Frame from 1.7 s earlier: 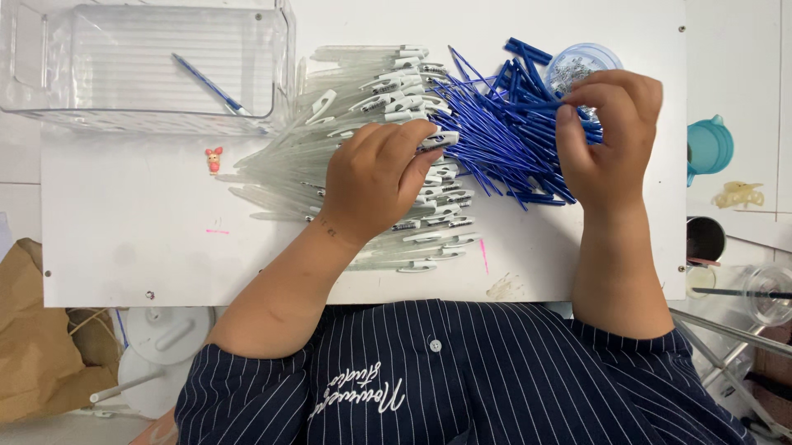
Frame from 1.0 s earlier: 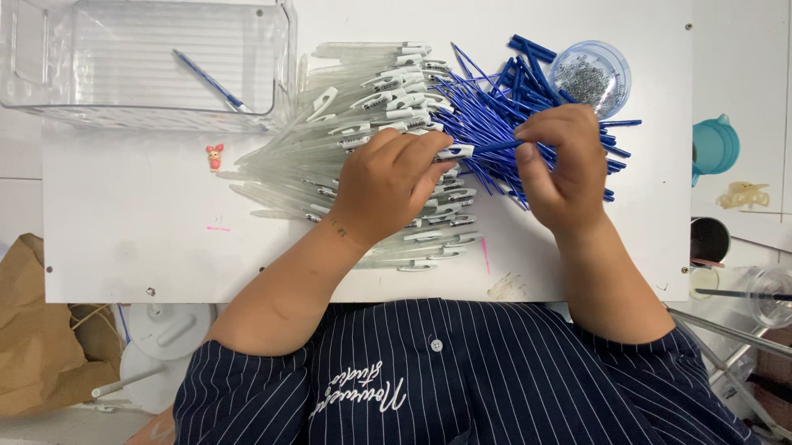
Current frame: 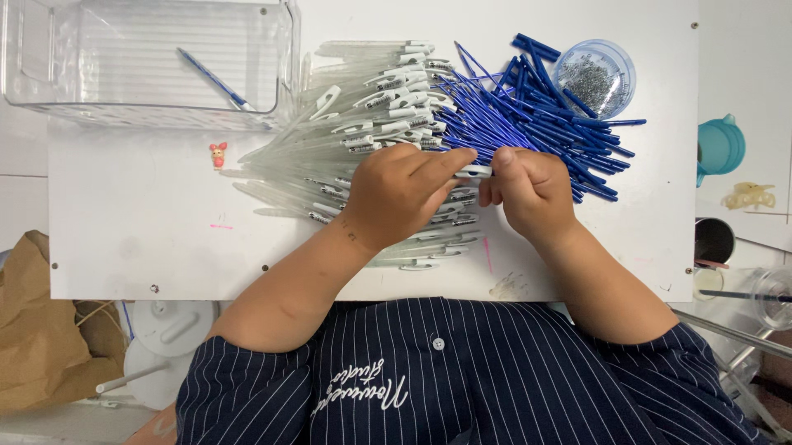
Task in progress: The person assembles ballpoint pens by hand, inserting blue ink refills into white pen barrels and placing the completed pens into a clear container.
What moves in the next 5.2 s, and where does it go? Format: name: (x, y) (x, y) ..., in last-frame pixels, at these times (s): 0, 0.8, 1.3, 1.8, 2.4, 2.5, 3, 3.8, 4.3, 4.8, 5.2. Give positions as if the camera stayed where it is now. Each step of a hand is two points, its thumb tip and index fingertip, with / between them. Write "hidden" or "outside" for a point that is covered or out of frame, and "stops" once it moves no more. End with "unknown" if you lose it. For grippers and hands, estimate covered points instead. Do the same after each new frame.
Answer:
clear pen barrel with white clip: (458, 172) (456, 166) (440, 154) (444, 144) (448, 147) (422, 108) (242, 60) (169, 32) stops
dark blue pen plunger: hidden hidden hidden (511, 139) (517, 141) (475, 122) (290, 39) (218, 2) stops
clear pen barrel with white clip: hidden hidden hidden hidden hidden hidden hidden (391, 126) (398, 124) (403, 117) (453, 164)
left hand: (449, 173)/(471, 148) (445, 165)/(469, 145) (440, 158)/(459, 117) (442, 152)/(442, 135) (439, 153)/(448, 142) (405, 111)/(425, 92) (246, 94)/(253, 56) (396, 136)/(385, 126) (393, 130)/(390, 129) (404, 125)/(399, 116) (454, 164)/(456, 150)
right hand: (497, 153)/(492, 204) (500, 146)/(489, 176) (506, 144)/(495, 135) (530, 138)/(522, 137) (541, 134)/(515, 145) (572, 128)/(555, 101) (616, 76)/(603, 84) (587, 89)/(592, 79) (594, 88)/(597, 80) (623, 72)/(620, 70) (497, 149)/(495, 147)

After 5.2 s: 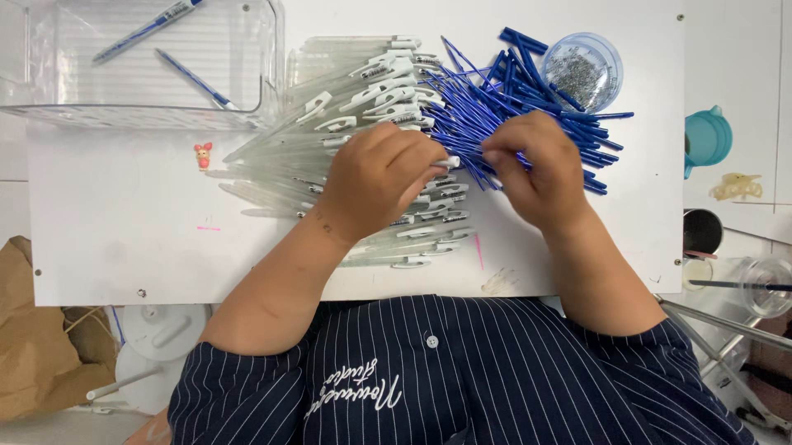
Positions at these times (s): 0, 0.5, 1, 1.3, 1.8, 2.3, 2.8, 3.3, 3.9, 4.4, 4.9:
clear pen barrel with white clip: (442, 162) (447, 162) (419, 126) (430, 137) (427, 136) (428, 138) (417, 130) (417, 131) (426, 136) (434, 139) (440, 156)
thin blue ink refill: hidden hidden hidden (498, 125) (517, 121) (509, 124) hidden hidden hidden hidden hidden
dark blue pen plunger: hidden hidden hidden hidden hidden hidden hidden hidden hidden (532, 132) (499, 156)
left hand: (443, 162)/(445, 148) (443, 163)/(447, 152) (418, 134)/(418, 119) (429, 140)/(430, 126) (416, 137)/(425, 135) (417, 138)/(425, 137) (420, 140)/(420, 123) (414, 136)/(420, 120) (423, 143)/(430, 123) (428, 147)/(436, 129) (444, 167)/(447, 143)
right hand: (486, 146)/(484, 145) (467, 159)/(464, 156) (502, 125)/(511, 111) (512, 122)/(507, 123) (592, 102)/(576, 113) (584, 103)/(569, 115) (545, 102)/(539, 84) (539, 128)/(536, 118) (534, 135)/(527, 125) (531, 137)/(527, 129) (478, 157)/(482, 148)

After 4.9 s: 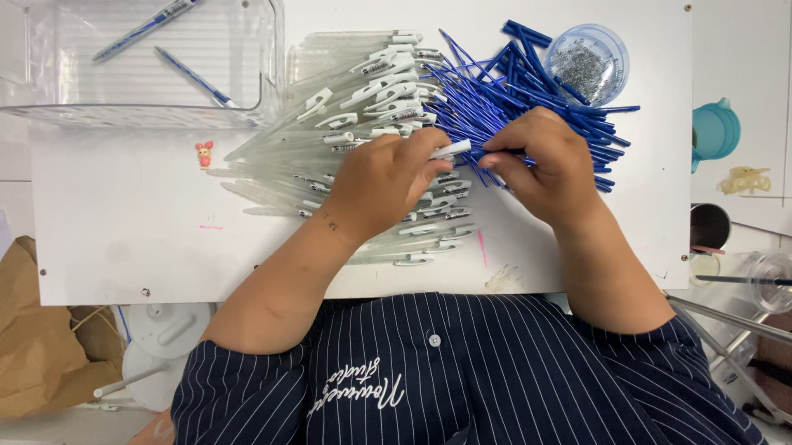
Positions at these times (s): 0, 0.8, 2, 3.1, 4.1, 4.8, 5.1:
clear pen barrel with white clip: (441, 152) (446, 156) (451, 156) (453, 155) (205, 64) (192, 34) (192, 34)
dark blue pen plunger: (501, 151) (481, 152) hidden hidden (251, 47) (245, 24) (245, 24)
clear pen barrel with white clip: hidden hidden hidden hidden hidden (342, 132) (356, 110)
left hand: (445, 162)/(447, 138) (450, 168)/(450, 145) (436, 165)/(464, 121) (438, 159)/(449, 148) (206, 91)/(213, 66) (337, 137)/(337, 139) (352, 120)/(346, 113)
right hand: (480, 152)/(484, 143) (481, 148)/(486, 141) (488, 142)/(480, 160) (508, 120)/(504, 177) (628, 60)/(602, 73) (599, 70)/(601, 62) (603, 65)/(600, 35)

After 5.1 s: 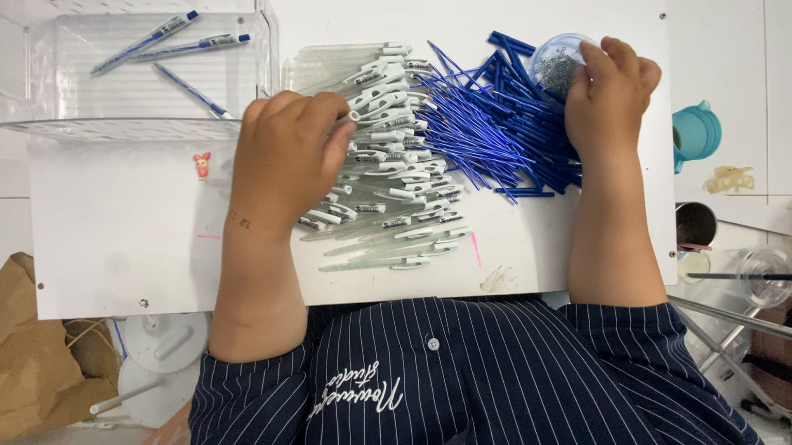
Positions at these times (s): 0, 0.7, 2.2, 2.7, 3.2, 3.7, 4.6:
clear pen barrel with white clip: (350, 117) (394, 132) (420, 140) (374, 158) (407, 142) (412, 139) (425, 150)
left hand: (347, 128)/(341, 121) (392, 135)/(387, 135) (423, 152)/(416, 135) (377, 166)/(377, 151) (428, 151)/(411, 128) (429, 149)/(414, 130) (435, 159)/(430, 136)
right hand: (586, 71)/(583, 43) (593, 63)/(581, 59) (490, 124)/(493, 101) (472, 144)/(477, 133) (491, 134)/(488, 130) (502, 127)/(504, 124) (502, 130)/(502, 128)

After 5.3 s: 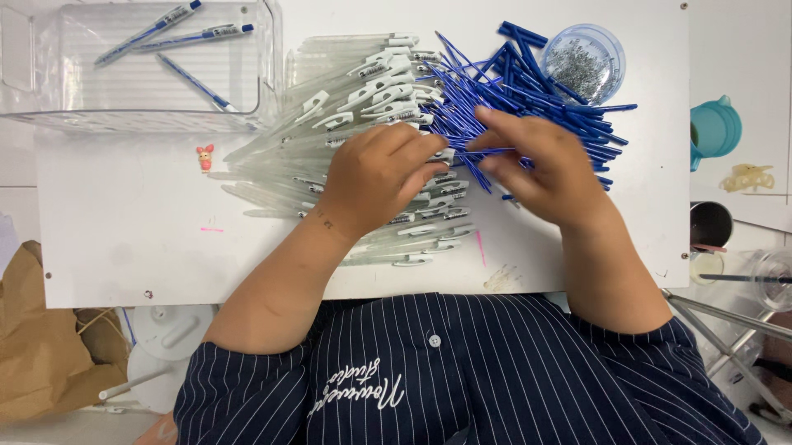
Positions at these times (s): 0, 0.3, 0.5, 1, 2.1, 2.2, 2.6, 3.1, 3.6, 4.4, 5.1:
clear pen barrel with white clip: (441, 155) (411, 122) (417, 129) (434, 141) (439, 151) (438, 154) (431, 144) (437, 152) (440, 158) (161, 64) (181, 50)
dark blue pen plunger: hidden hidden hidden (549, 102) (478, 150) (480, 153) (480, 139) (476, 150) hidden hidden (234, 45)
left hand: (441, 162)/(443, 141) (417, 138)/(412, 111) (423, 138)/(421, 121) (435, 149)/(435, 129) (429, 155)/(451, 117) (433, 159)/(449, 113) (427, 152)/(438, 102) (433, 159)/(448, 110) (434, 164)/(452, 124) (266, 65)/(253, 17) (388, 132)/(386, 126)
right hand: (480, 159)/(477, 110) (556, 90)/(569, 56) (561, 90)/(559, 68) (549, 110)/(547, 98) (478, 150)/(482, 148) (473, 158)/(476, 149) (492, 138)/(490, 124) (479, 149)/(475, 142) (484, 145)/(474, 170) (610, 63)/(604, 61) (597, 71)/(588, 68)

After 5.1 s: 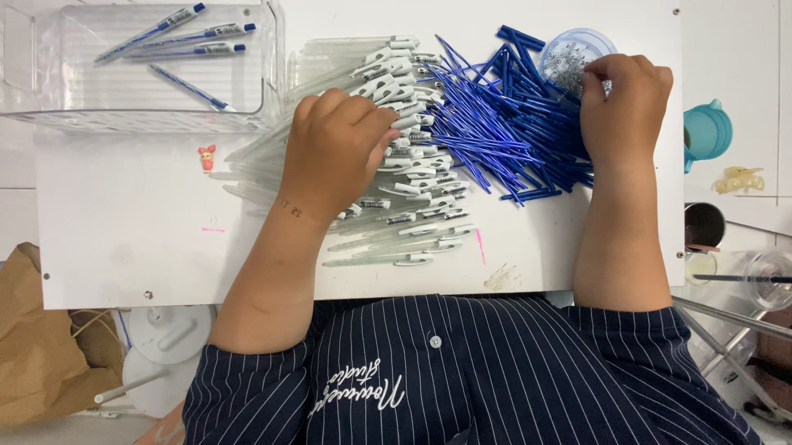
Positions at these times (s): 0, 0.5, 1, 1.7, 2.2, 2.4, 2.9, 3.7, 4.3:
clear pen barrel with white clip: (396, 124) (426, 140) (437, 148) (428, 133) (425, 133) (433, 142) (412, 109) (432, 135) (439, 149)
thin blue ink refill: hidden hidden hidden (471, 143) (486, 125) (477, 138) hidden hidden hidden
dark blue pen plunger: hidden hidden hidden hidden hidden hidden hidden (564, 73) (501, 136)
left hand: (390, 133)/(389, 128) (426, 146)/(416, 139) (431, 158)/(427, 141) (426, 146)/(422, 129) (426, 142)/(416, 133) (433, 153)/(423, 144) (411, 124)/(409, 101) (434, 148)/(432, 125) (440, 157)/(442, 134)
right hand: (594, 75)/(585, 72) (529, 112)/(515, 115) (478, 136)/(476, 135) (480, 140)/(479, 136) (517, 118)/(512, 119) (497, 127)/(493, 133) (567, 87)/(588, 47) (567, 82)/(564, 73) (528, 130)/(541, 122)

